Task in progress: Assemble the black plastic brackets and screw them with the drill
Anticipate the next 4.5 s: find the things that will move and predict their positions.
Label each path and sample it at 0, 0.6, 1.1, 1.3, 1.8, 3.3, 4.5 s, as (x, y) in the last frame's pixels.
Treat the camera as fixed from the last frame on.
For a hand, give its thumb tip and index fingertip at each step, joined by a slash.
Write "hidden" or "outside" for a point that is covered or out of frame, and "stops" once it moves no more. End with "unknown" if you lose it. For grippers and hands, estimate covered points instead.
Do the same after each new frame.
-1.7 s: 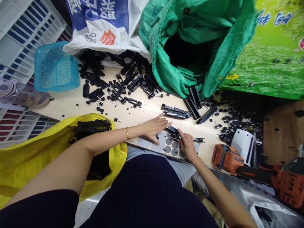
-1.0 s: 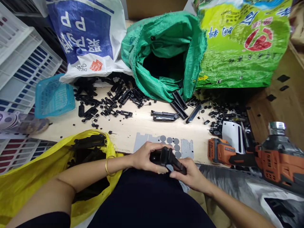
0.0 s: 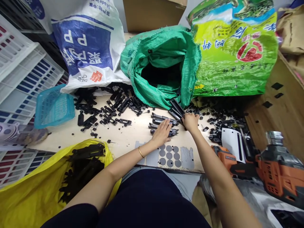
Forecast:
black folding bracket assembly: (164, 132) (163, 116) (159, 119) stops
folded black brackets: (161, 120) (164, 110) (161, 111) stops
black plastic channel body: (176, 116) (171, 140) (170, 145) (169, 145) (164, 145) (163, 147) (160, 135)
short black plastic link: hidden hidden hidden (121, 98) (158, 142) (158, 143) (150, 130)
left hand: (170, 139)/(172, 125) (167, 120)/(168, 105) (136, 107)/(136, 101) (125, 102)/(125, 98) (159, 143)/(161, 139) (161, 142)/(163, 139) (151, 129)/(153, 125)
right hand: (183, 117)/(184, 118) (177, 145)/(178, 147) (168, 146)/(170, 142) (168, 147)/(170, 144) (164, 149)/(164, 139) (162, 151)/(162, 138) (212, 89)/(209, 91)

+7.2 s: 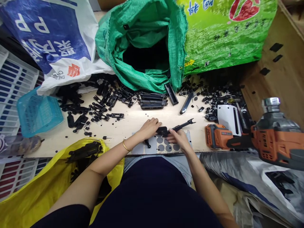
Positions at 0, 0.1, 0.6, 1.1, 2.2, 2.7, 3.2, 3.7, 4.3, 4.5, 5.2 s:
black plastic channel body: (161, 131) (160, 127) (162, 130) (162, 130) (161, 130) (161, 130) (162, 130) (164, 127) (170, 142) (171, 146) (163, 133)
short black plastic link: (147, 144) (148, 142) (147, 144) (146, 141) (146, 142) (147, 142) (148, 141) (158, 147) (153, 145) (152, 145) (147, 143)
long black forked arm: (181, 126) (178, 125) (182, 127) (183, 130) (183, 129) (182, 130) (182, 131) (176, 123) (185, 119) (181, 121) (182, 133)
left hand: (156, 132)/(161, 126) (156, 131)/(162, 124) (163, 136)/(163, 127) (163, 137)/(164, 127) (163, 137)/(163, 128) (163, 138)/(164, 128) (163, 136)/(163, 127) (167, 136)/(165, 126) (169, 149)/(171, 143) (167, 151)/(170, 143) (157, 134)/(162, 130)
right hand: (170, 129)/(172, 134) (173, 133)/(176, 137) (166, 133)/(164, 127) (166, 134)/(166, 127) (166, 134)/(165, 128) (166, 134)/(165, 129) (166, 133)/(165, 128) (179, 126)/(178, 124) (181, 122)/(177, 132) (178, 124)/(176, 134) (175, 133)/(175, 141)

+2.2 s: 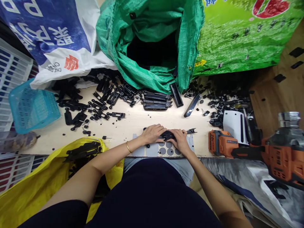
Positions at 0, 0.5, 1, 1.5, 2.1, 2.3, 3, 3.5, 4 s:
black plastic channel body: (164, 134) (164, 134) (165, 134) (168, 132) (174, 150) (175, 154) (166, 138) (163, 135) (162, 134)
short black plastic link: (148, 145) (148, 145) (150, 145) (160, 151) (155, 149) (154, 149) (149, 147) hidden hidden
long black forked arm: (185, 132) (184, 134) (184, 134) (179, 125) (190, 124) (185, 125) (185, 136) (185, 139) (184, 144)
left hand: (165, 141)/(166, 131) (165, 141)/(166, 131) (165, 139)/(166, 130) (169, 140)/(168, 130) (172, 156)/(174, 149) (170, 157)/(173, 149) (159, 138)/(165, 134) (164, 144)/(168, 131) (162, 140)/(168, 132)
right hand: (168, 137)/(168, 131) (168, 138)/(168, 132) (168, 137)/(168, 131) (183, 131)/(182, 129) (188, 130)/(182, 139) (185, 132)/(180, 141) (179, 139)/(178, 146) (169, 140)/(169, 133) (168, 140)/(168, 132)

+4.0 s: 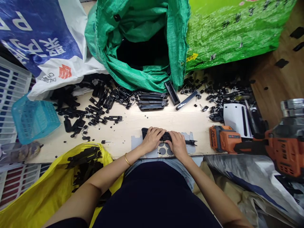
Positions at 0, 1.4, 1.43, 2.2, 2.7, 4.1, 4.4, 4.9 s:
black plastic channel body: (159, 134) (155, 131) (155, 131) (156, 132) (156, 132) (164, 141) (164, 144) (160, 154)
long black forked arm: (185, 142) (184, 135) (184, 135) (182, 135) (182, 136) (179, 117) (180, 119) (181, 118)
left hand: (161, 139)/(166, 130) (132, 120)/(133, 116) (126, 118)/(128, 115) (139, 123)/(139, 121) (143, 130)/(144, 128) (165, 148)/(163, 144) (166, 152)/(163, 145) (159, 134)/(172, 148)
right hand: (166, 139)/(167, 131) (205, 103)/(205, 100) (206, 103)/(206, 101) (171, 134)/(166, 133) (166, 137)/(165, 130) (172, 123)/(168, 132) (172, 125)/(168, 133) (173, 129)/(166, 135)

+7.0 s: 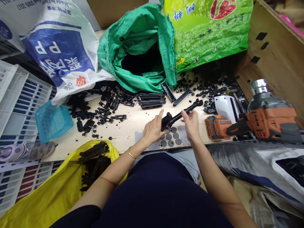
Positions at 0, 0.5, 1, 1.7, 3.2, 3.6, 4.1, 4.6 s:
black plastic channel body: (164, 122) (163, 140) (157, 133) (155, 112) stops
long black forked arm: (185, 112) (176, 143) (168, 135) (162, 110) stops
black plastic channel body: (168, 92) (168, 92) (168, 92) (168, 87) (161, 128) stops
short black plastic link: (119, 117) (119, 117) (119, 117) (119, 117) (155, 127) (156, 126) stops
left hand: (167, 132)/(165, 113) (158, 145)/(162, 138) (163, 148)/(164, 135) (167, 117)/(164, 103) (157, 128)/(156, 123) (158, 126)/(157, 123) (158, 126)/(158, 122) (159, 124)/(161, 122)
right hand: (184, 110)/(188, 108) (172, 145)/(179, 145) (170, 132)/(164, 133) (169, 89)/(173, 90) (163, 133)/(162, 125) stops

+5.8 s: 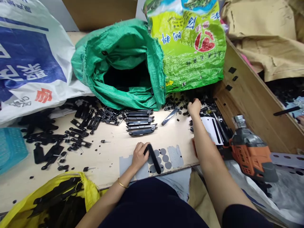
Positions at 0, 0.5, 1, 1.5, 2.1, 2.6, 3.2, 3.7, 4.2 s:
black plastic channel body: (154, 158) (154, 157) (147, 159) (150, 151) (151, 158) (152, 162) (154, 156) (148, 149) (149, 149)
short black plastic link: (146, 149) (146, 147) (136, 151) (147, 173) (157, 183) (158, 186) (152, 177) (138, 166) (137, 164)
long black forked arm: hidden (187, 116) (172, 152) (167, 143) (166, 140) (167, 140) (172, 144) (167, 143) (169, 145)
left hand: (147, 148)/(151, 142) (147, 147)/(150, 142) (141, 158)/(144, 145) (149, 157)/(148, 152) (155, 164)/(154, 161) (153, 165)/(154, 158) (150, 160)/(152, 153) (145, 150)/(149, 145) (145, 148)/(150, 145)
right hand: (190, 104)/(192, 101) (185, 120)/(188, 121) (178, 142)/(177, 138) (163, 147)/(165, 150) (159, 145)/(154, 151) (159, 147)/(155, 154) (163, 145)/(158, 150) (153, 152)/(152, 143) (152, 153)/(150, 144)

